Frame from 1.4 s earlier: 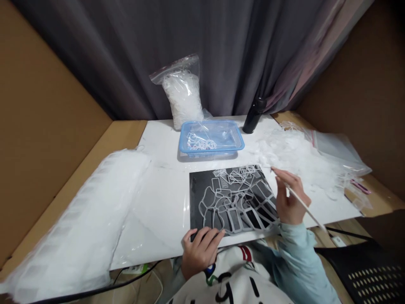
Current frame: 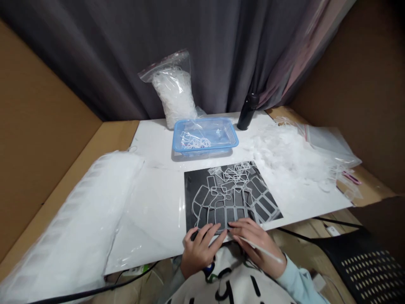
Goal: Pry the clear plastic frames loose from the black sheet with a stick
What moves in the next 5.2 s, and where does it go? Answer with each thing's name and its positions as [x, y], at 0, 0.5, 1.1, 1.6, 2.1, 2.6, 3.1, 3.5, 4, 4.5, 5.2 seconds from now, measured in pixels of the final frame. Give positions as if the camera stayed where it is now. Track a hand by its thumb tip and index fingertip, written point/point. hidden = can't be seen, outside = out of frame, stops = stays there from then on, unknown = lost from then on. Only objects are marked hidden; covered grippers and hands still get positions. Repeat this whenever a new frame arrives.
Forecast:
white stick: [259, 249] [261, 260] [281, 201] [266, 233] [265, 238] [263, 237] [265, 249] [260, 259] [315, 212] [276, 224] [263, 223]
small clear plastic frame: hidden hidden hidden hidden hidden hidden [236, 212] [236, 211] [277, 169] hidden hidden
left hand: [218, 239]/[227, 232] [217, 238]/[227, 232] [214, 236]/[225, 230] [228, 246]/[236, 237] [225, 241]/[235, 234] [226, 240]/[232, 229] [224, 236]/[232, 226] [221, 237]/[232, 226] [221, 238]/[231, 226] [230, 243]/[241, 234] [229, 238]/[233, 226]
right hand: [237, 239]/[229, 235] [241, 234]/[230, 222] [256, 192]/[251, 187] [247, 233]/[242, 235] [246, 236]/[239, 236] [242, 230]/[234, 226] [243, 235]/[234, 228] [241, 234]/[232, 223] [285, 186]/[284, 175] [253, 223]/[247, 223] [245, 226]/[240, 227]

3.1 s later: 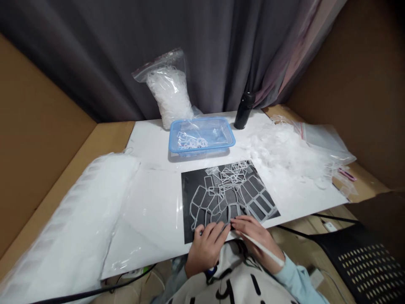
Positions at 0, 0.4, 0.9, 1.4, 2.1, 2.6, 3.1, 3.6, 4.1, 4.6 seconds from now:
white stick: [263, 248] [258, 258] [311, 210] [272, 223] [260, 222] [263, 239] [276, 229] [269, 201] [266, 221] [271, 262]
small clear plastic frame: [234, 212] [233, 211] [273, 168] hidden hidden hidden hidden hidden hidden hidden
left hand: [222, 236]/[230, 226] [219, 237]/[229, 226] [219, 238]/[229, 226] [228, 244]/[238, 233] [227, 238]/[231, 225] [226, 238]/[230, 230] [225, 237]/[230, 231] [223, 238]/[228, 227] [229, 238]/[239, 227] [225, 236]/[237, 226]
right hand: [240, 234]/[231, 228] [239, 234]/[230, 223] [281, 185]/[280, 174] [250, 222]/[244, 222] [242, 225]/[237, 227] [240, 233]/[233, 230] [256, 208]/[246, 198] [251, 201]/[244, 198] [249, 223]/[244, 223] [246, 238]/[237, 228]

